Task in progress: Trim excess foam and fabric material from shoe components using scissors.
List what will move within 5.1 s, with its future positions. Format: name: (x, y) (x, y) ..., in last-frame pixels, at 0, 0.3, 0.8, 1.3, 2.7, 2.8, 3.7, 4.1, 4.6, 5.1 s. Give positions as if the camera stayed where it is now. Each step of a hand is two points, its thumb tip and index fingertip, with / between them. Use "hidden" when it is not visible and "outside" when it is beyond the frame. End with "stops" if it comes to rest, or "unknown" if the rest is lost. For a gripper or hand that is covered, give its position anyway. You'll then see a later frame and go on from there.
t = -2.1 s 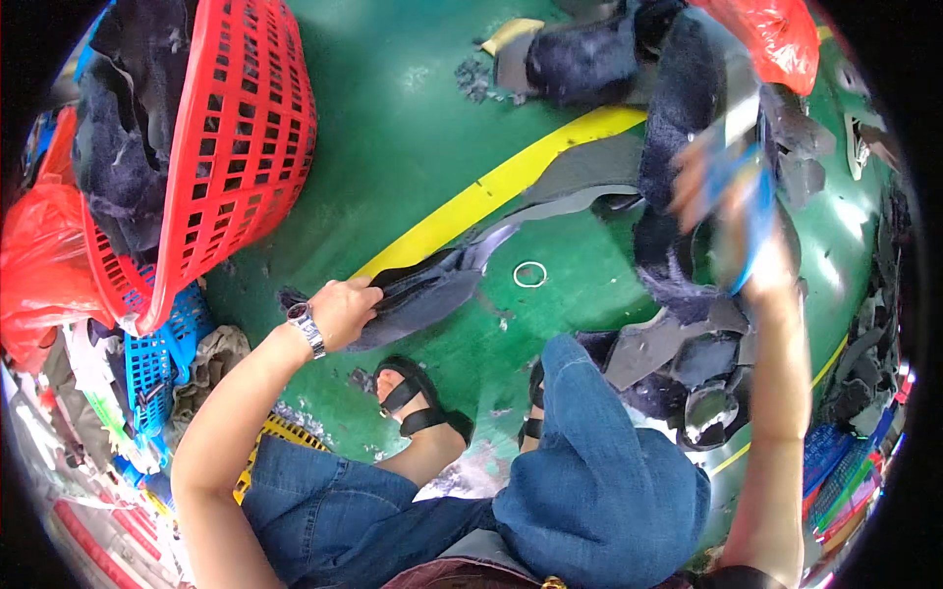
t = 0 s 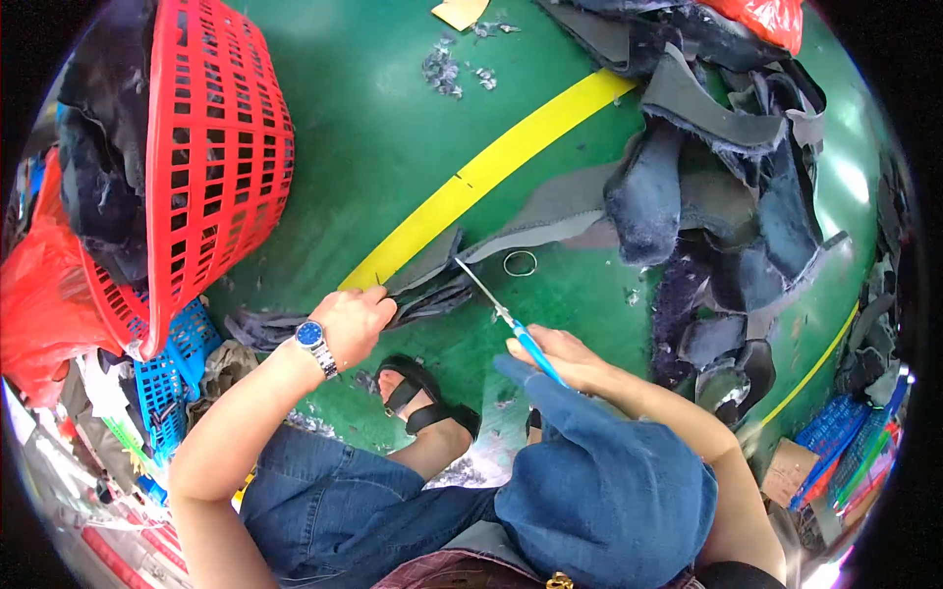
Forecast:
blue-handled scissors: (511, 322) (502, 329) (588, 329) (561, 304) (856, 252) (829, 283) (514, 306) (452, 289) (541, 282) (699, 291)
chain of linked fleece-backed foam pieces: (715, 162) (715, 162) (715, 162) (723, 171) (710, 155) (687, 160) (682, 125) (682, 125) (682, 125) (701, 147)
stack of dark fleece shoe pieces: (376, 306) (379, 310) (343, 300) (506, 194) (338, 284) (337, 308) (343, 360) (323, 360) hidden (91, 204)
left hand: (368, 326)/(376, 316) (374, 333)/(383, 320) (316, 322)/(306, 306) (516, 209)/(522, 187) (343, 265)/(334, 243) (347, 287)/(336, 261) (357, 348)/(339, 311) (336, 347)/(317, 311) (38, 270)/(44, 248) (63, 237)/(53, 229)
right hand: (512, 346)/(528, 357) (506, 347)/(519, 376) (572, 359)/(569, 374) (555, 338)/(568, 345) (867, 269)/(872, 247) (831, 299)/(831, 282) (512, 331)/(520, 329) (447, 316)/(470, 313) (536, 306)/(541, 315) (653, 317)/(668, 305)

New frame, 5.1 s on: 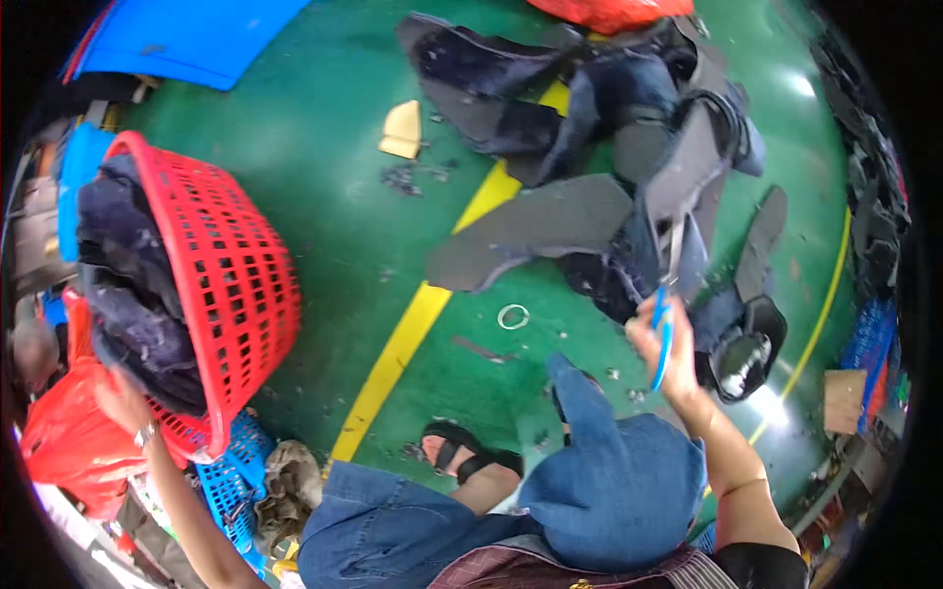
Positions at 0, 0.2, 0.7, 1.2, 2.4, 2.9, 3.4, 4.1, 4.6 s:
blue-handled scissors: (666, 292) (714, 248) (840, 179) hidden (497, 397) (564, 328) (544, 334) (629, 299) (601, 341)
chain of linked fleece-backed foam pieces: (634, 162) (654, 166) (655, 173) (665, 118) (611, 166) (619, 150) (632, 156) (630, 135) (645, 148)
stack of dark fleece shoe pieces: hidden hidden hidden (423, 325) (376, 442) (431, 293) (476, 349) (513, 261) (488, 311)
left hand: (118, 371)/(105, 364) (473, 287)/(458, 235) (367, 227)/(364, 211) (429, 356)/(426, 332) (388, 429)/(374, 425) (481, 255)/(466, 258) (482, 327)/(464, 324) (551, 228)/(542, 210) (490, 290)/(485, 264)
right hand: (631, 329)/(644, 314) (679, 264)/(715, 250) (836, 189)/(844, 182) unknown

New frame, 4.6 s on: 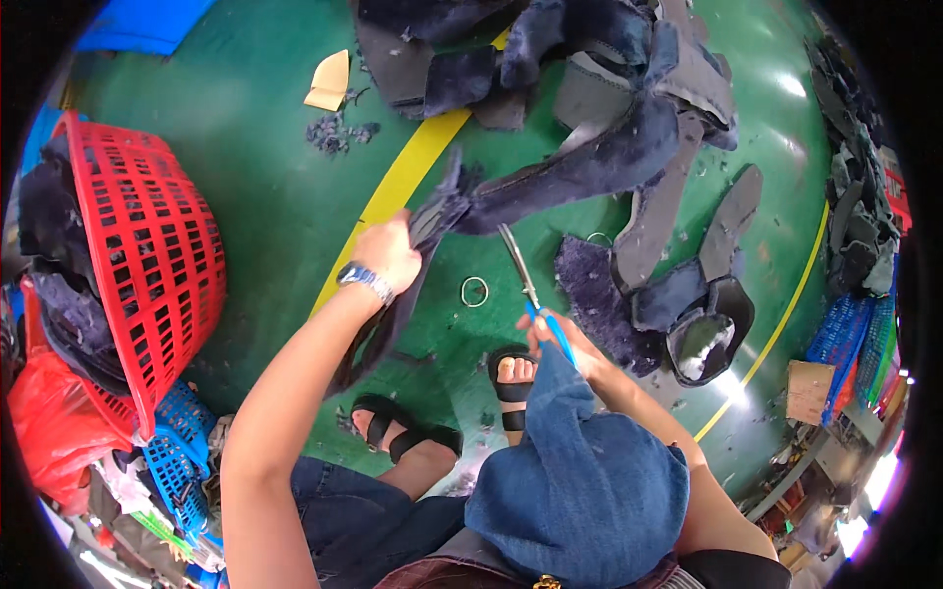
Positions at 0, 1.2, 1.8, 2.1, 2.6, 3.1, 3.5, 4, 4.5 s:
blue-handled scissors: (535, 309) (607, 254) (529, 308) (485, 337) (515, 304) (499, 315) (518, 319) (471, 298) (522, 287)
chain of linked fleece-backed foam pieces: (597, 96) (624, 85) (581, 114) (568, 115) (568, 115) (577, 107) (574, 97) (541, 66) (541, 66)
stack of dark fleece shoe pieces: (405, 272) (505, 304) (363, 315) (338, 345) (324, 329) (436, 241) (394, 309) (361, 348) (42, 401)
left hand: (407, 248)/(404, 219) (481, 315)/(496, 277) (379, 336)/(382, 328) (351, 372)/(357, 357) (305, 371)/(299, 334) (477, 251)/(460, 200) (407, 301)/(371, 253) (391, 320)/(349, 272) (27, 390)/(30, 380)
right hand: (527, 321)/(529, 328) (584, 279)/(581, 287) (553, 355)/(563, 341) (502, 365)/(513, 350) (536, 352)/(547, 354) (506, 349)/(523, 340) (518, 336)/(513, 348) (493, 312)/(488, 339) (529, 304)/(513, 318)

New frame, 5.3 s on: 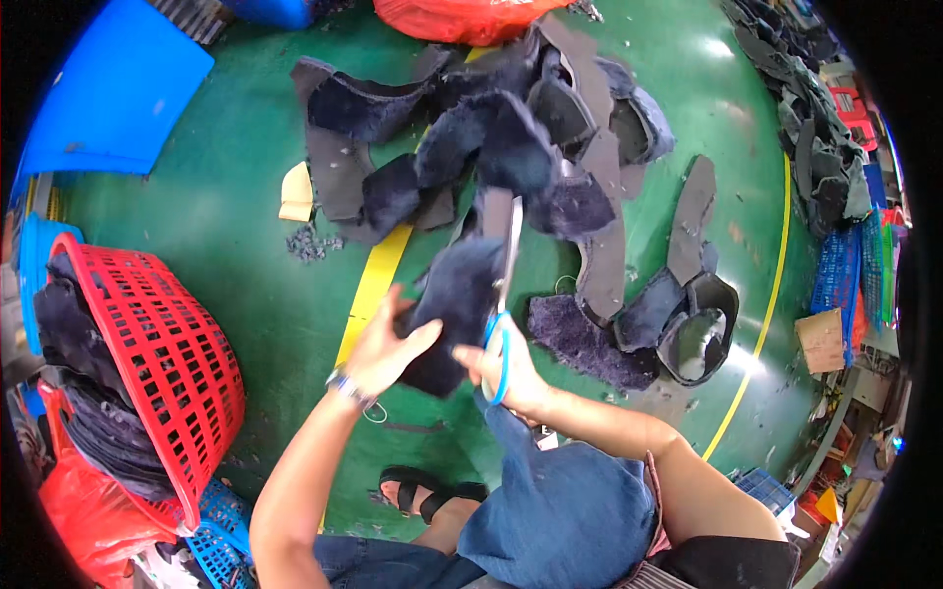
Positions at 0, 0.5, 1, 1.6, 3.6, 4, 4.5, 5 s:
blue-handled scissors: (501, 312) (467, 400) (420, 415) (440, 413) hidden (689, 109) (475, 360) (464, 378)
chain of linked fleece-backed foam pieces: (494, 147) (456, 205) (437, 223) (441, 229) (543, 89) (576, 130) (559, 173) (559, 173)
stack of dark fleece shoe pieces: (446, 317) (350, 432) (321, 454) (323, 450) (406, 338) (387, 383) (377, 413) (364, 436)
left hand: (423, 334)/(402, 295) (367, 426)/(342, 414) (344, 441)/(343, 440) (348, 450)/(345, 449) (444, 325)/(446, 312) (403, 388)/(403, 377) (395, 430)/(397, 412) (380, 454)/(383, 433)
right hand: (460, 346)/(474, 315) (473, 414)/(487, 414) (426, 439)/(459, 420) (454, 438)/(471, 411) (737, 84)/(732, 63) (670, 137)/(660, 155) (477, 380)/(498, 366) (476, 401)/(491, 383)

